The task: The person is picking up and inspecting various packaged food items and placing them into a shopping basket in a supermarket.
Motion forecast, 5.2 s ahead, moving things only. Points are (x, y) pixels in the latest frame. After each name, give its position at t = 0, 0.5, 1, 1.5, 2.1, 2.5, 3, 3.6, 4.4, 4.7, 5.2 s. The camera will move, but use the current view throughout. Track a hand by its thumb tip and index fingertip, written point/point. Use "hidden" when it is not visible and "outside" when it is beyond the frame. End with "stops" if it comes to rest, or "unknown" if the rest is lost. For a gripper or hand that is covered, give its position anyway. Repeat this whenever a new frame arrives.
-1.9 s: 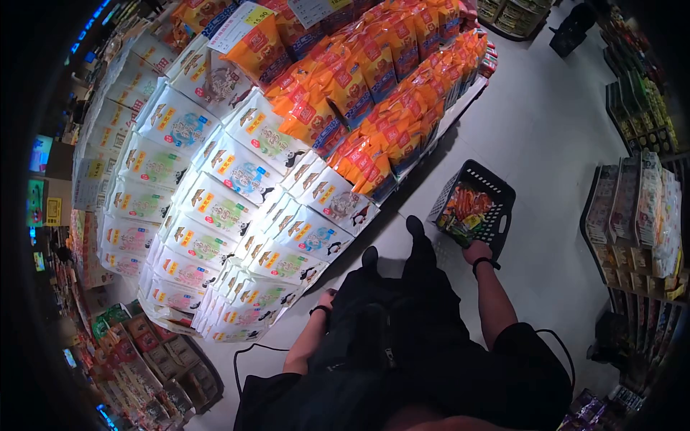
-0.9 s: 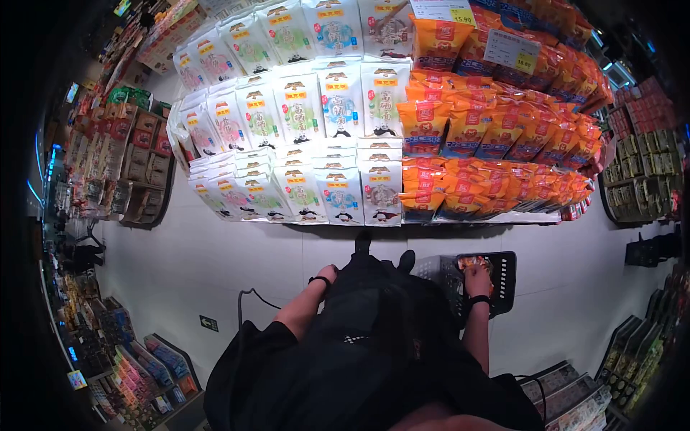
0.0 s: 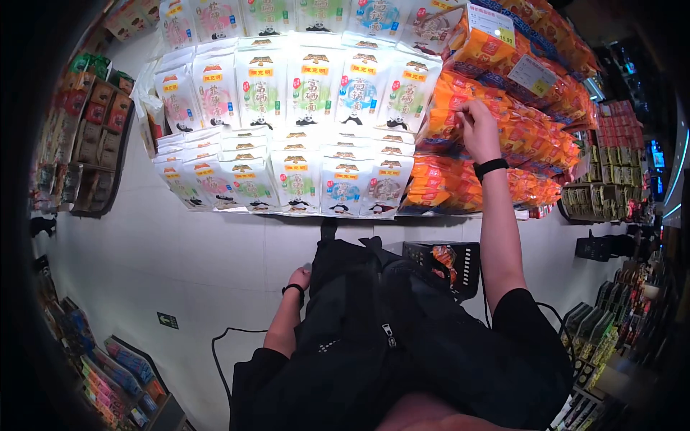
orange snack bag: (446, 114) (516, 181) (468, 248) (465, 238) (463, 251) (461, 249) (463, 252) (462, 242) (463, 248) (468, 248) (456, 256)
left hand: (308, 271)/(307, 273) (378, 213)/(381, 205) (483, 258)/(479, 246) (473, 267)/(470, 246) (470, 265)/(477, 240) (468, 262)/(474, 236) (468, 257)/(474, 234) (468, 264)/(469, 234) (463, 264)/(463, 236) (465, 265)/(468, 236) (451, 246)/(457, 249)
right hand: (462, 115)/(462, 112) (558, 174)/(566, 168) (532, 233)/(517, 214) (497, 266)/(502, 235) (490, 271)/(504, 243) (484, 269)/(498, 240) (490, 266)/(510, 237) (486, 265)/(501, 238) (482, 266)/(501, 236) (483, 268)/(497, 233) (499, 225)/(471, 202)

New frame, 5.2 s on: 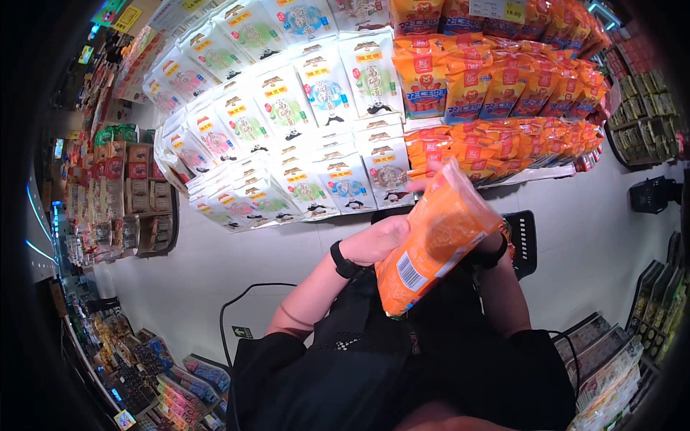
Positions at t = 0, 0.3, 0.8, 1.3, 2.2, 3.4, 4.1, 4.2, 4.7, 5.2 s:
black shopping basket: (520, 244) (520, 244) (520, 244) (520, 244) (520, 244) (517, 256) (532, 257) (534, 257) (516, 253) (512, 235)
orange snack bag: (437, 237) (425, 243) (431, 114) (430, 82) (414, 74) (418, 87) stops
left hand: (412, 228)/(438, 228) (412, 211)/(425, 224) (346, 194)/(368, 199) (302, 202)/(323, 202) (310, 206)/(324, 203) (446, 239)/(446, 235) (402, 277)/(398, 276) (398, 280)/(396, 279) (388, 276)/(383, 274) (364, 270)/(362, 269)
right hand: (459, 195)/(428, 173) (453, 178)/(433, 196) (448, 81)/(436, 91) (423, 70)/(427, 73) (388, 84)/(391, 57) (480, 264)/(484, 265) (495, 269)/(495, 269) (497, 267)/(497, 269) (493, 262)/(498, 258) (432, 214)/(430, 206)

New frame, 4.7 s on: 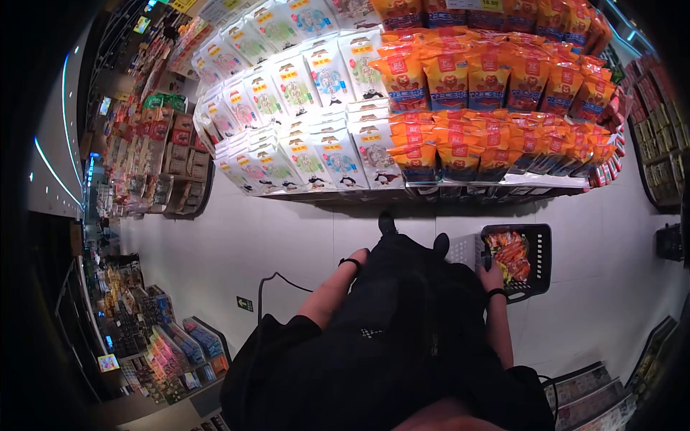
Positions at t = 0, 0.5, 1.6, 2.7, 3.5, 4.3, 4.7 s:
black shopping basket: (509, 261) (496, 238) stops
white and blue noodle pack: (339, 161) (339, 161) (323, 160) (310, 149) (335, 161) stops
left hand: (373, 258)/(370, 256) (354, 248)/(354, 249) (308, 151)/(315, 150) (285, 164)/(282, 150) (297, 171)/(302, 168) (318, 193)/(322, 191) (327, 225)/(330, 228)
right hand: (482, 265)/(488, 262) (402, 187)/(402, 180) (327, 153)/(331, 150) (324, 143)/(322, 135) (343, 154)/(344, 148) (361, 178)/(368, 183) (394, 179)/(397, 180)

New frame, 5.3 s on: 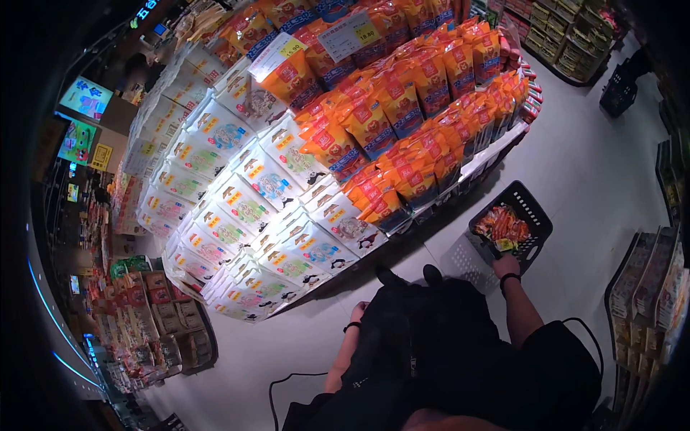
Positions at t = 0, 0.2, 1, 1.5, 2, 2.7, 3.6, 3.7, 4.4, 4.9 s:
black shopping basket: (505, 232) (505, 234) (479, 261) (438, 282) (399, 305) (415, 288) stops
left hand: (368, 305)/(369, 306) (380, 305)/(379, 305) (356, 350)/(358, 351) (332, 375)/(335, 376) (282, 343)/(285, 340) (242, 283)/(239, 283) (264, 348)/(259, 326) (267, 346)/(262, 325) (256, 326)/(231, 298) (239, 301)/(239, 289)
right hand: (497, 262)/(501, 259) (497, 260)/(500, 259) (468, 277)/(477, 273) (421, 319)/(432, 311) (354, 323)/(358, 320) (275, 294)/(276, 282) (244, 275)/(247, 291) (248, 272)/(249, 291) (259, 275)/(254, 281) (253, 287)/(251, 281)

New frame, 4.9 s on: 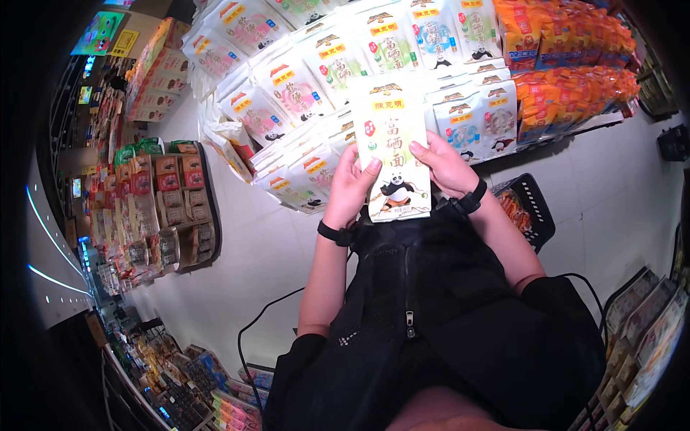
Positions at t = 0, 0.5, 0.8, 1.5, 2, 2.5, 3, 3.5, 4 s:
black shopping basket: (520, 213) (520, 213) (520, 213) (486, 222) (510, 227) (545, 227) (584, 219) (612, 203) (633, 184)
white and green noodle pack: (394, 149) (370, 149) (368, 167) (370, 161) (370, 161) (370, 161) (370, 161) hidden hidden
left hand: (380, 160)/(375, 144) (338, 214)/(342, 212) (343, 264)/(346, 267) (331, 234)/(335, 233) (342, 250)/(342, 252) (428, 221)/(427, 217) (473, 214)/(464, 211) (553, 174)/(547, 175) (569, 186)/(565, 183)
right hand: (413, 143)/(399, 137) (387, 152)/(382, 138) (379, 167)/(375, 154) (468, 243)/(488, 237) (481, 267)/(492, 269) (516, 240)/(518, 245) (573, 215)/(572, 217) (611, 227)/(610, 229) (640, 210)/(639, 211)

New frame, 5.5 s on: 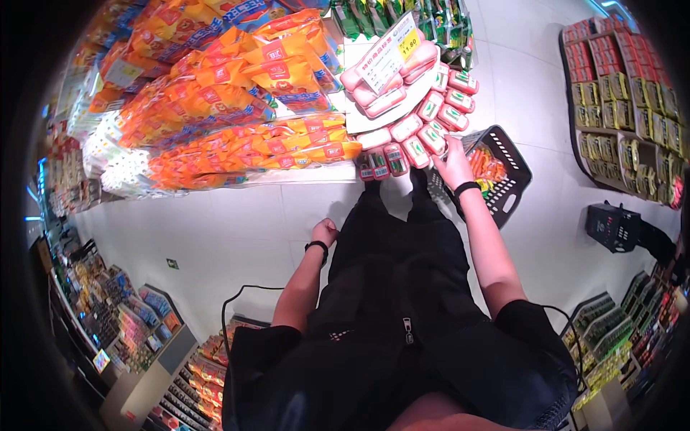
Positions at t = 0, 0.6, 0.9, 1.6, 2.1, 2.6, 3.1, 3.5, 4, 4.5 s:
pink sausage twin pack: (433, 140) (462, 179) (458, 193) (448, 144) (434, 141) stops
pink sausage twin pack: (453, 119) (453, 119) (453, 119) (453, 119) (453, 119) (453, 119) (453, 119) (448, 118) (459, 139) (450, 188)
left hand: (334, 230)/(332, 229) (458, 193)/(451, 166) (467, 205)/(462, 182) (376, 229)/(368, 222) (368, 272)/(363, 272) (371, 259)/(367, 255) (370, 258)/(363, 254) (359, 256)/(360, 250) (363, 230)/(362, 225) (469, 207)/(462, 185)
right hand: (436, 155)/(448, 135) (466, 196)/(465, 167) (465, 203)/(456, 180) (443, 146)/(452, 134) (433, 143)/(435, 132) (434, 141)/(428, 140) (446, 146)/(447, 142) (457, 131)/(468, 117) (473, 159)/(473, 143) (475, 211)/(468, 191)

